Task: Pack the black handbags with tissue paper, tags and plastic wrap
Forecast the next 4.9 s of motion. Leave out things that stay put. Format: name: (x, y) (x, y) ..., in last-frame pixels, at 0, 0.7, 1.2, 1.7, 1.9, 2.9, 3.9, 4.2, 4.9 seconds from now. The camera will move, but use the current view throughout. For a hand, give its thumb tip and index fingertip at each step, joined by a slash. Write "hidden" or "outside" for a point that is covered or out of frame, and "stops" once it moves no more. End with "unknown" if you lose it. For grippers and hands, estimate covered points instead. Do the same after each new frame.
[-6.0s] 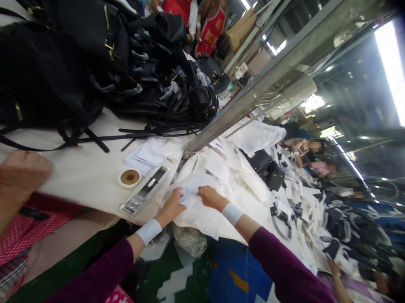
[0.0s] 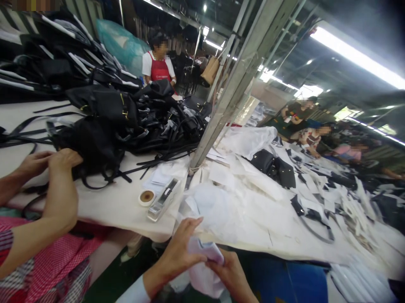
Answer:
stack of white tissue paper sheets: (206, 261) (177, 223) (179, 219) (192, 207) (186, 211) (214, 215) (253, 230) (256, 226) (244, 226)
translucent plastic bag: (208, 209) (208, 209) (208, 209) (208, 209) (208, 209) (208, 209) hidden hidden (216, 205)
left hand: (203, 259)/(202, 221) (174, 226)/(173, 220) (175, 211)/(185, 202) (185, 202)/(195, 191) (183, 201)/(194, 187) (213, 196)/(217, 197) unknown
right hand: (206, 263)/(207, 265) (199, 219)/(197, 215) (219, 216)/(218, 222) (217, 216)/(219, 219) (209, 207)/(210, 216) (196, 232)/(196, 221) (235, 222)/(228, 220) (234, 218)/(229, 217) (229, 213)/(228, 211)

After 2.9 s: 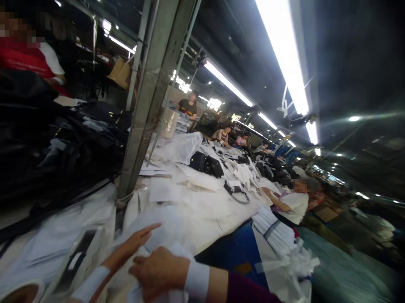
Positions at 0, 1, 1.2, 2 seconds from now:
stack of white tissue paper sheets: (161, 252) (204, 242) (205, 237) (195, 243)
right hand: (140, 299)/(137, 282) (186, 245)/(180, 246) (185, 241)/(180, 241) (179, 238)/(177, 236)

